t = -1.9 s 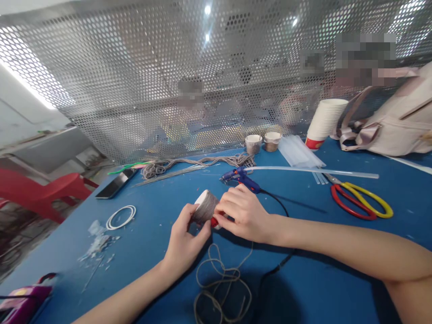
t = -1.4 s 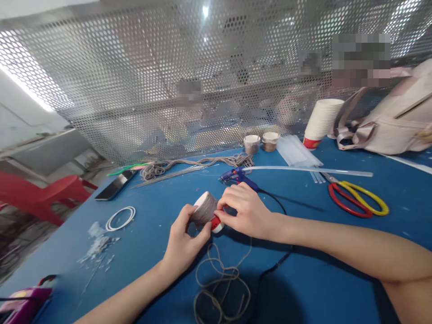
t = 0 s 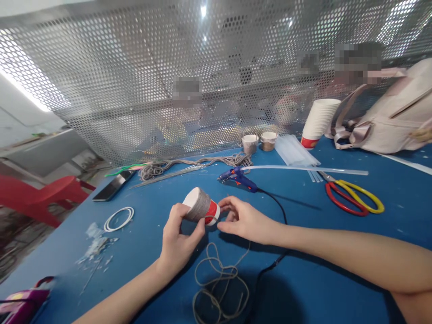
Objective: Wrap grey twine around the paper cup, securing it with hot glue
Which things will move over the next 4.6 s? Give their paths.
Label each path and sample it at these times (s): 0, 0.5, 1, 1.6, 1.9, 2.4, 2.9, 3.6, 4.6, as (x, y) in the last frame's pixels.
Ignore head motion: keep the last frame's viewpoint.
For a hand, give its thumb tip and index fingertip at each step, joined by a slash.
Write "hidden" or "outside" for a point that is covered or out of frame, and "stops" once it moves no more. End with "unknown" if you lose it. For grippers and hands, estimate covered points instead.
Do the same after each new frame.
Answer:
blue hot glue gun: (240, 178) (240, 178) (240, 178) (240, 178) (240, 178) (240, 178) (240, 178) (234, 174) (232, 201)
loose strand of grey twine: (221, 273) (212, 268) (221, 267) stops
left hand: (200, 218)/(196, 218) (198, 213)/(194, 213) (197, 211)/(193, 211) (199, 211)/(195, 211) (197, 204)/(193, 204) (201, 205)/(199, 206) (202, 206)/(200, 206) (203, 207)/(201, 207) (202, 209)/(199, 207)
right hand: (220, 225)/(217, 210) (234, 302)/(238, 303) (243, 195)/(251, 202) (227, 215)/(229, 219) (260, 213)/(274, 228) (280, 248)/(285, 252) (272, 178)/(270, 175) (236, 182)/(236, 180) (229, 209)/(238, 210)

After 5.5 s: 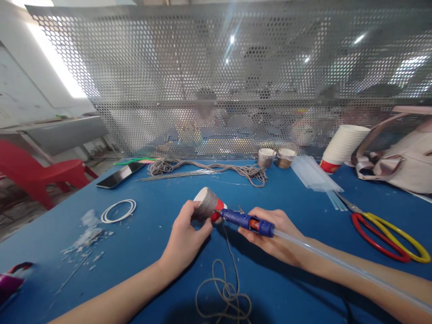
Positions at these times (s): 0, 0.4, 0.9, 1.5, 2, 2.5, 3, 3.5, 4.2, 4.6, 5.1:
blue hot glue gun: (248, 222) (248, 221) (247, 225) (249, 221) (251, 212) (253, 214) (257, 206) (259, 201) (255, 189) (249, 192) (259, 196)
left hand: (210, 217)/(208, 213) (210, 217)/(209, 214) (210, 217)/(209, 215) (210, 217)/(208, 214) (210, 218)/(208, 216) (207, 221)/(207, 213) (207, 221)/(205, 213) (206, 223)/(203, 212) (204, 217)/(200, 210) (207, 221)/(203, 211) (210, 220)/(206, 216)
right hand: (242, 230)/(249, 232) (242, 231)/(249, 231) (242, 232)/(250, 231) (242, 232)/(249, 231) (242, 220)/(256, 228) (244, 221)/(258, 228) (246, 214)/(253, 222) (247, 213)/(254, 224) (249, 199)/(253, 205) (246, 201)/(244, 195) (255, 230)/(258, 222)

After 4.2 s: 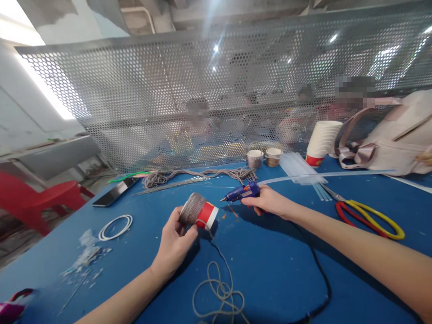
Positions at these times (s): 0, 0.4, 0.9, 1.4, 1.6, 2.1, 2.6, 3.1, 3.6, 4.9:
red paper cup partly wrapped in twine: (198, 212) (204, 214) (207, 213) (209, 218) (212, 227) (221, 244) (220, 244) (219, 243) (218, 241) (219, 248)
loose strand of grey twine: (221, 290) (222, 291) (222, 291) (224, 290) (226, 296) (226, 299) stops
left hand: (198, 224)/(194, 217) (201, 227)/(197, 218) (204, 226)/(200, 223) (205, 232)/(204, 224) (212, 236)/(213, 225) (220, 248)/(221, 236) (219, 244)/(220, 237) (218, 244)/(218, 236) (212, 242)/(213, 237) unknown
right hand: (241, 202)/(245, 207) (240, 203)/(238, 198) (247, 230)/(249, 222) (223, 248)/(227, 237) (230, 236)/(228, 238) (228, 230)/(230, 235) (230, 234)/(232, 240) (231, 234)/(233, 238) (231, 234)/(234, 239) (226, 240)/(233, 242)

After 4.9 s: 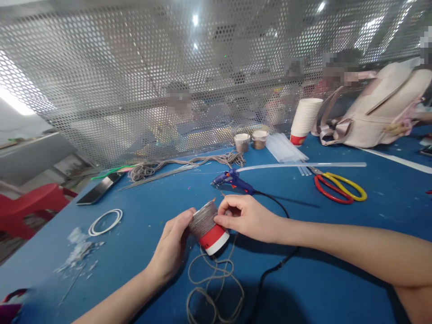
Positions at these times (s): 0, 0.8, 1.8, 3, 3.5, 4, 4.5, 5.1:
red paper cup partly wrapped in twine: (209, 228) (212, 213) (210, 220) (203, 212) (197, 204) (200, 206) (190, 199) (192, 201)
blue hot glue gun: (232, 182) (232, 182) (232, 182) (232, 182) (232, 182) (230, 179) (231, 196) (226, 214)
right hand: (214, 220)/(221, 222) (211, 235)/(218, 206) (220, 221)/(224, 225) unknown

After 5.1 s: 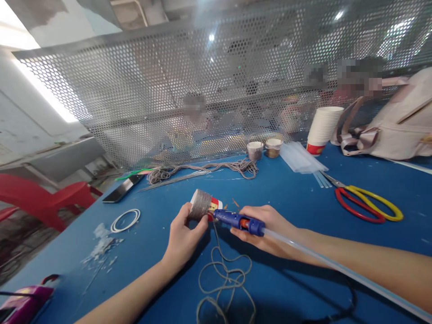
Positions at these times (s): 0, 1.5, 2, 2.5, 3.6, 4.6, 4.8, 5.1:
blue hot glue gun: (240, 221) (242, 219) (245, 206) (247, 213) (250, 200) (247, 208) (245, 216) (244, 218)
right hand: (233, 232)/(241, 231) (236, 229)/(247, 230) (237, 217)/(249, 222) (239, 222)/(251, 227) (242, 213)/(254, 223) (241, 219)/(252, 226) (237, 228)/(250, 234) (236, 228)/(249, 234)

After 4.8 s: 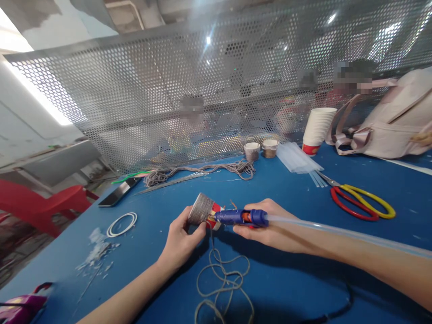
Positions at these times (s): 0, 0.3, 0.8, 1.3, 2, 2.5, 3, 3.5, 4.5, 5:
red paper cup partly wrapped in twine: (205, 211) (206, 211) (206, 211) (208, 211) (202, 207) (218, 231) (217, 231) (217, 231) (215, 232) (213, 232)
blue hot glue gun: (242, 217) (241, 219) (240, 186) (236, 182) (240, 185) stops
left hand: (206, 222)/(208, 217) (207, 222)/(208, 216) (206, 220)/(207, 217) (206, 221)/(207, 216) (201, 222)/(199, 226) (217, 235)/(219, 225) (215, 234)/(219, 226) (218, 234)/(217, 228) (202, 221)/(208, 231) (196, 218)/(201, 233)
right hand: (235, 229)/(248, 235) (234, 230)/(246, 235) (238, 193)/(240, 196) (237, 192)/(237, 185) (206, 241)/(210, 238) (226, 222)/(226, 225) (227, 225)/(231, 228) (228, 226)/(232, 229) (225, 227)/(229, 231) (223, 227)/(229, 230)

